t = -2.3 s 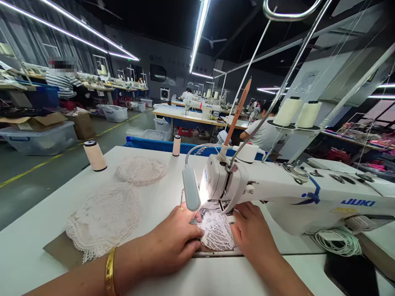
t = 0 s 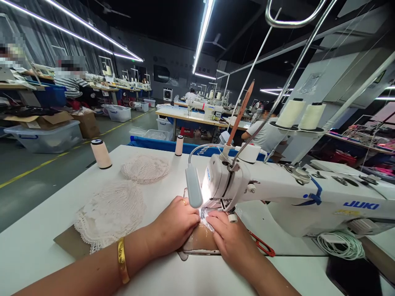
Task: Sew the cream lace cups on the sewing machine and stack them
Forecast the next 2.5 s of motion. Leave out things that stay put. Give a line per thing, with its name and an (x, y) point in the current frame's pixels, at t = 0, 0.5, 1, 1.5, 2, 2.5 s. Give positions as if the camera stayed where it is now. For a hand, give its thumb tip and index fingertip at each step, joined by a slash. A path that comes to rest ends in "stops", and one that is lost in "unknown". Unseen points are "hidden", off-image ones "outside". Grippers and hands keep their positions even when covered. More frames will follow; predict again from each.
cream lace cup: (206, 219) (196, 214) (176, 195) (161, 180) (149, 170) (149, 168)
left hand: (195, 219)/(199, 227) (204, 198)/(198, 200) (198, 170)/(197, 172) (140, 145)/(137, 143) (144, 154)/(141, 150) (146, 153)/(143, 148)
right hand: (221, 230)/(205, 224) (219, 224)/(204, 213) (218, 230)/(202, 221) (216, 230)/(203, 225) stops

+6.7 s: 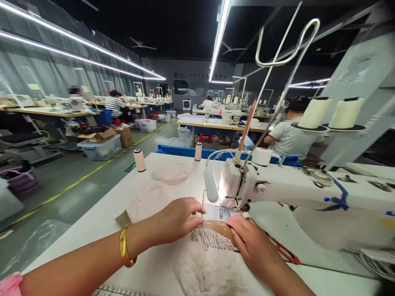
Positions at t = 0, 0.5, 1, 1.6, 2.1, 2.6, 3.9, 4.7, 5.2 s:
cream lace cup: (209, 263) (219, 262) (222, 258) (223, 258) (223, 259) (223, 258) (223, 253) (223, 250) (223, 228)
left hand: (205, 225)/(205, 223) (222, 237)/(214, 232) (220, 230)/(216, 234) (227, 231)/(225, 227) (224, 231)/(218, 229) (225, 228)/(219, 231) (218, 224)/(219, 231) (216, 225)/(219, 228) (209, 235)/(211, 240)
right hand: (237, 227)/(227, 227) (221, 235)/(219, 230) (225, 229)/(224, 228) (228, 227)/(226, 234) (229, 227)/(227, 235) (230, 227)/(229, 235) (232, 225)/(226, 231) (234, 223)/(223, 220) (228, 242)/(229, 244)

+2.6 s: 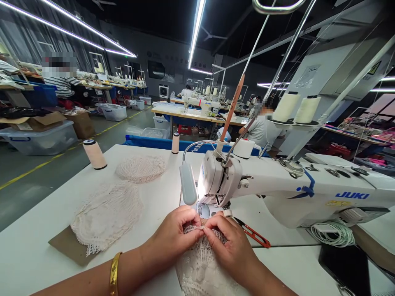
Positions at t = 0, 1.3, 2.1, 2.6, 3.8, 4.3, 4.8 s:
cream lace cup: (201, 265) (201, 255) (201, 251) (201, 228) (204, 224) (203, 223) (205, 227)
left hand: (203, 229)/(197, 233) (196, 224)/(196, 232) (194, 225)/(196, 228) (186, 239)/(188, 244) (196, 233)/(192, 242) (196, 230)/(194, 242) (198, 224)/(197, 234)
right hand: (208, 227)/(208, 236) (211, 223)/(204, 230) (213, 219)/(202, 218) (206, 242)/(207, 245) (211, 228)/(210, 239) (211, 229)/(214, 242) (204, 235)/(204, 225)

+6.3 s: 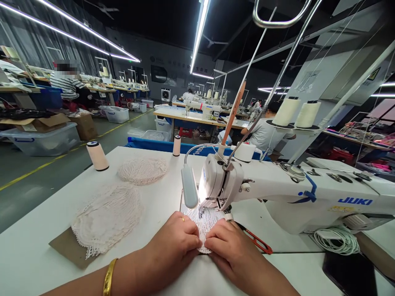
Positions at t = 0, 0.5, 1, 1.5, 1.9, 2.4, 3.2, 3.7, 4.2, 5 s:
cream lace cup: (204, 225) (204, 223) (204, 220) (204, 216) (203, 214) (203, 214) (202, 248) (202, 242) (204, 230) (202, 217)
left hand: (195, 240)/(200, 252) (197, 229)/(196, 242) (194, 233)/(201, 242) (195, 219)/(195, 231) (194, 216)/(194, 226) (193, 217)/(195, 221) (193, 238)/(188, 245) (193, 231)/(192, 239) (191, 240)/(197, 249) (193, 237)/(193, 246)
right hand: (213, 244)/(209, 253) (213, 238)/(208, 244) (211, 237)/(204, 241) (212, 229)/(204, 232) (211, 227)/(203, 219) (211, 227)/(202, 214) (218, 237)/(210, 246) (220, 234)/(215, 246) (221, 237)/(206, 238) (217, 236)/(202, 235)

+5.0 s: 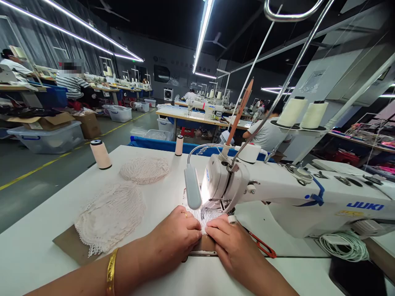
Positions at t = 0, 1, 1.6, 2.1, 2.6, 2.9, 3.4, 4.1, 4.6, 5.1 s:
cream lace cup: (204, 218) (195, 215) (173, 261) (191, 268) (201, 265) (201, 265) (200, 267) (214, 271) (211, 264) (212, 255)
left hand: (195, 238)/(195, 247) (192, 230)/(189, 227) (181, 218)/(181, 223) (192, 226)/(190, 233) (196, 229)/(208, 230) (196, 228)/(201, 236) (195, 227)/(199, 236) (198, 245)/(194, 250) (199, 229)/(196, 244) (197, 229)/(200, 236)
right hand: (220, 237)/(204, 236) (215, 234)/(199, 226) (189, 289)/(182, 286) (208, 241)/(207, 231) (210, 235)/(209, 242) (210, 235)/(210, 244) (210, 237)/(205, 236) (213, 239)/(216, 245) (213, 230)/(211, 235) (213, 229)/(205, 233)

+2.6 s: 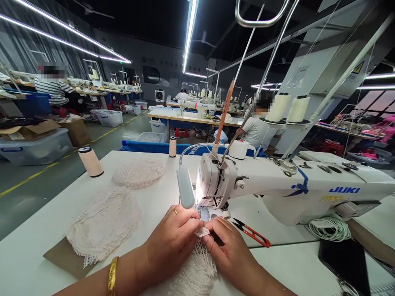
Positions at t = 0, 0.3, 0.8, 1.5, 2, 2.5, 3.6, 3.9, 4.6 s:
cream lace cup: (199, 263) (199, 263) (198, 265) (212, 267) (210, 261) (210, 252) (205, 227) (214, 235) (205, 226)
left hand: (193, 228)/(204, 229) (193, 228)/(198, 235) (192, 226)/(196, 235) (196, 244)/(192, 249) (196, 229)/(194, 243) (194, 229)/(198, 235) (195, 227)/(201, 233) (196, 231)/(199, 233) (200, 233)/(196, 245)
right hand: (206, 233)/(207, 240) (207, 233)/(207, 241) (207, 234)/(202, 235) (210, 237)/(213, 242) (210, 228)/(208, 232) (210, 227)/(202, 231) (210, 238)/(211, 246) (212, 220)/(211, 228) (207, 246)/(212, 249)

